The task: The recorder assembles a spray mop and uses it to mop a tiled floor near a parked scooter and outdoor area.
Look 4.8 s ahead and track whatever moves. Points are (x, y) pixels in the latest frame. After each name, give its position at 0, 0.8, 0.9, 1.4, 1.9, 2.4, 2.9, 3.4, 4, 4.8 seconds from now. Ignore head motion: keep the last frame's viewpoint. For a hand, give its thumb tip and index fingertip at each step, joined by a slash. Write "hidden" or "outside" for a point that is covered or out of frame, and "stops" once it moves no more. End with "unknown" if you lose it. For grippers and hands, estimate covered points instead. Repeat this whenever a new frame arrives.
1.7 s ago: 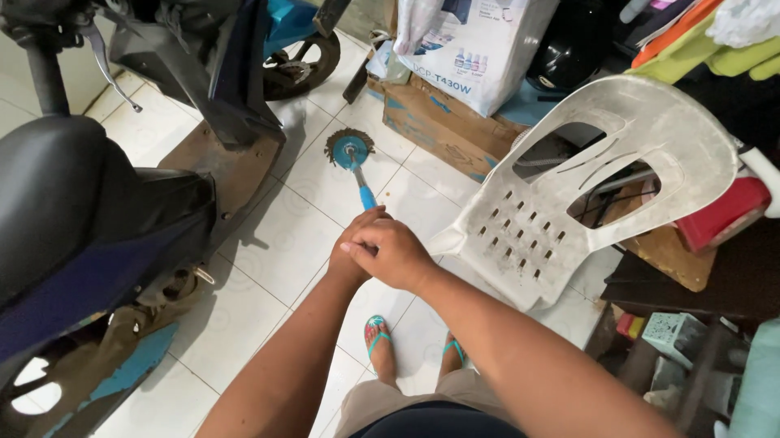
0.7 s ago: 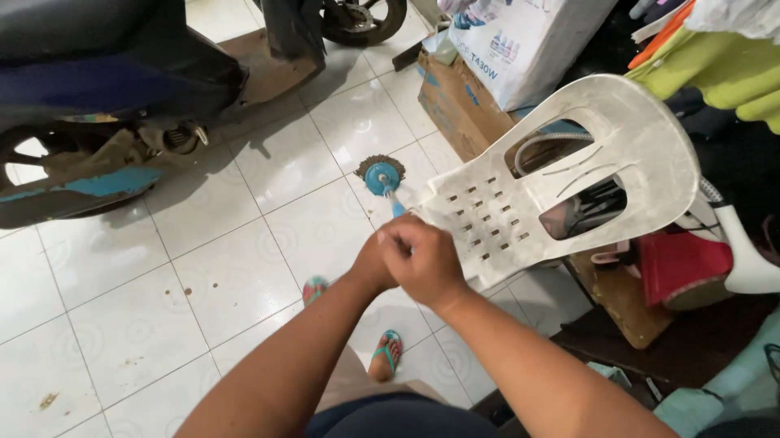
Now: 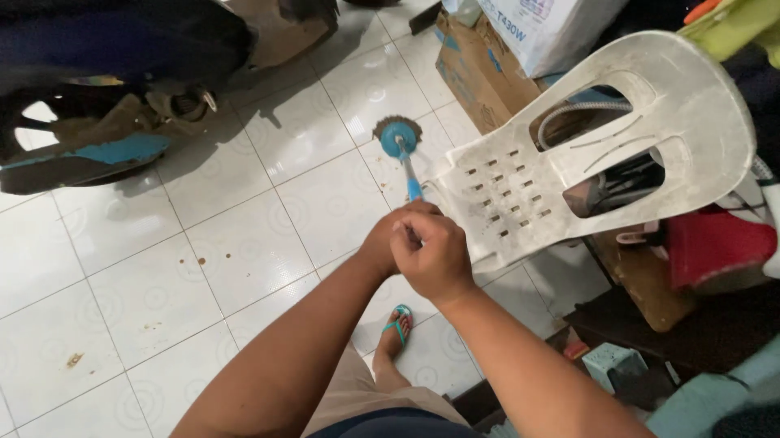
blue spin mop with round head: (412, 183) (370, 184) (367, 184) (357, 180) (352, 192) (342, 203) (335, 223) (339, 232) (370, 201) (417, 173)
left hand: (434, 243)/(439, 226) (381, 248)/(387, 231) (376, 247)/(385, 231) (361, 247)/(368, 235) (349, 243)/(361, 238) (341, 264)/(356, 248) (345, 287)/(358, 267) (344, 297)/(357, 271) (371, 263)/(391, 235) (414, 236)/(423, 222)
right hand: (398, 223)/(401, 226) (335, 223)/(340, 222) (329, 228)/(333, 229) (313, 226)/(318, 231) (294, 236)/(299, 242) (282, 243)/(287, 250) (285, 265)/(291, 266) (287, 273)/(294, 284) (328, 225)/(331, 232) (385, 206)/(389, 213)

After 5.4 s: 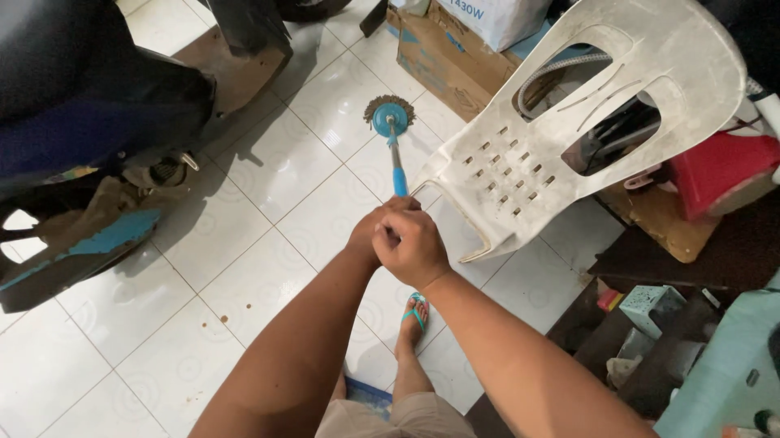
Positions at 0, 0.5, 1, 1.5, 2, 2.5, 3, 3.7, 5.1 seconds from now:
blue spin mop with round head: (399, 170) (398, 178) (410, 162) (414, 146) (430, 177) (425, 146) (436, 134) (447, 136) (449, 137)
left hand: (413, 232)/(419, 223) (415, 239)/(417, 225) (425, 223)/(427, 213) (430, 208)/(432, 196) (426, 224)/(436, 221) (423, 210)/(430, 197) (434, 200)/(442, 183) (437, 187)/(448, 175) (458, 199)/(459, 182)
right hand: (379, 226)/(387, 232) (387, 221)/(390, 224) (396, 214)/(401, 219) (401, 200)/(410, 205) (379, 211)/(386, 216) (388, 180)/(389, 180) (414, 164)/(416, 165) (408, 161)/(410, 164) (448, 178)/(446, 176)

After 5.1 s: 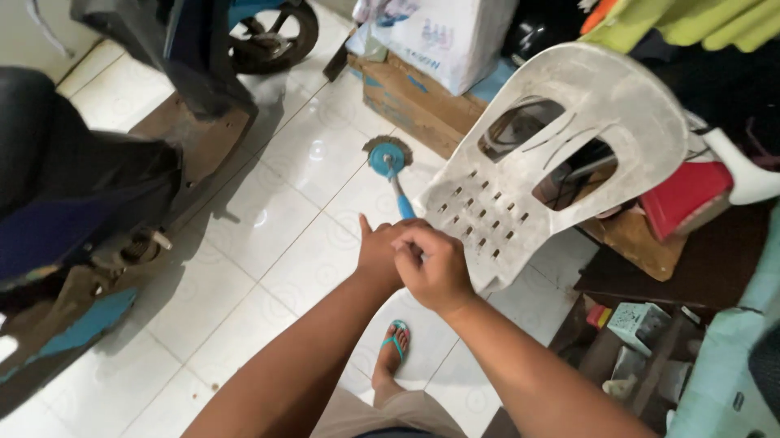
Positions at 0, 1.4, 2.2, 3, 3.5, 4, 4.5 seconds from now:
blue spin mop with round head: (401, 197) (178, 246) (252, 340) (321, 412) (318, 356) (317, 383) outside
left hand: (422, 254)/(422, 235) (236, 297)/(239, 269) (310, 387)/(305, 341) outside (372, 397)/(372, 371) (371, 425)/(370, 391) outside
right hand: (401, 245)/(399, 243) (124, 307)/(123, 297) (271, 418)/(273, 399) outside (318, 437)/(327, 422) outside outside

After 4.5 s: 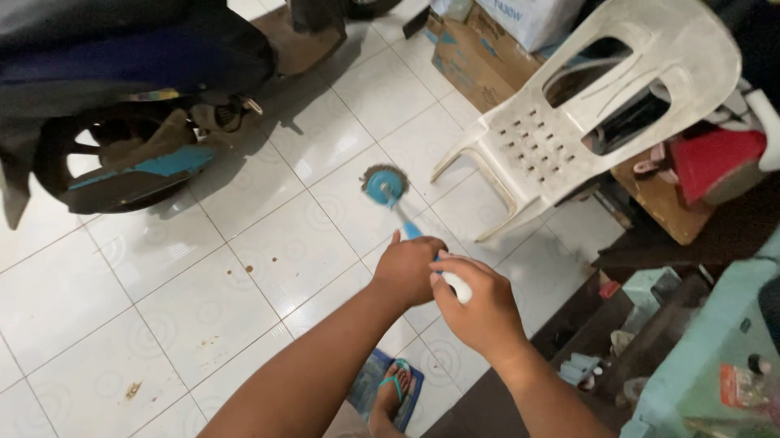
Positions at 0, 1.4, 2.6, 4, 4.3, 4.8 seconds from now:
blue spin mop with round head: (407, 225) (250, 330) outside outside outside outside
left hand: (441, 281)/(441, 259) (294, 370)/(299, 346) outside outside/(187, 424) outside/(182, 422) outside
right hand: (436, 278)/(438, 263) (274, 419)/(277, 383) outside outside outside outside

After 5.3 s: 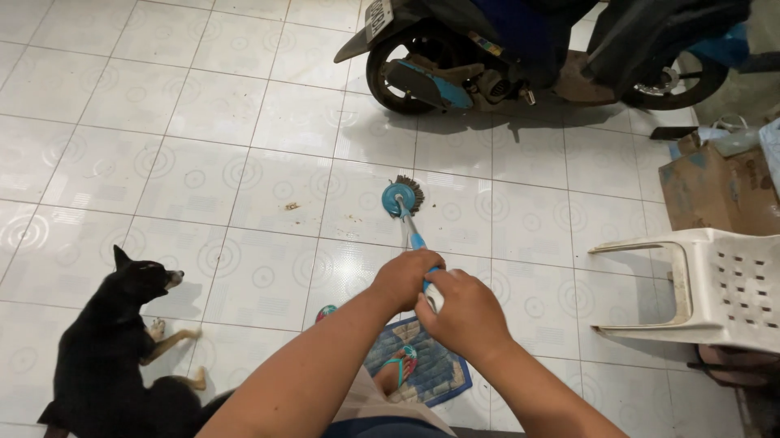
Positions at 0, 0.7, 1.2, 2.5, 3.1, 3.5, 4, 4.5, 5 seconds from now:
blue spin mop with round head: (414, 236) (392, 215) (366, 197) (349, 199) (394, 213) (422, 209) (410, 219) (408, 222) (390, 193)
left hand: (428, 289)/(439, 271) (390, 268)/(406, 249) (363, 259)/(379, 241) (332, 249)/(346, 245) (386, 272)/(402, 263) (408, 265)/(418, 256) (408, 267)/(416, 262) (394, 269)/(407, 260) (374, 242)/(383, 237)
right hand: (421, 300)/(429, 277) (374, 276)/(386, 263) (334, 255)/(349, 239) (305, 254)/(326, 239) (346, 250)/(352, 260) (395, 241)/(395, 248) (383, 253)/(388, 264) (370, 255)/(374, 263) (347, 224)/(349, 232)

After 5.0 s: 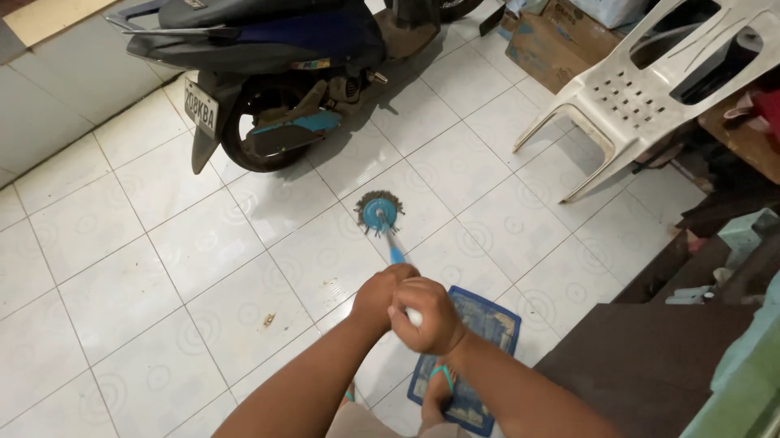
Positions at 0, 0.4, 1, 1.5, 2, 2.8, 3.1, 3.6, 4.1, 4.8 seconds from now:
blue spin mop with round head: (394, 249) (379, 245) (345, 241) (325, 230) (311, 248) (364, 256) (364, 245) (368, 241) (363, 244) (389, 266)
left hand: (412, 295)/(413, 283) (402, 295)/(406, 285) (366, 290)/(371, 281) (345, 271)/(350, 262) (331, 294)/(336, 278) (377, 303)/(385, 291) (375, 292)/(384, 282) (376, 285)/(382, 272) (370, 289)/(373, 279) (394, 340)/(406, 322)
right hand: (396, 309)/(404, 314) (382, 305)/(389, 314) (344, 309)/(350, 313) (320, 288)/(330, 293) (296, 313)/(306, 318) (344, 311)/(352, 317) (341, 301)/(351, 308) (341, 297)/(350, 305) (332, 300)/(341, 306) (358, 331)/(364, 338)

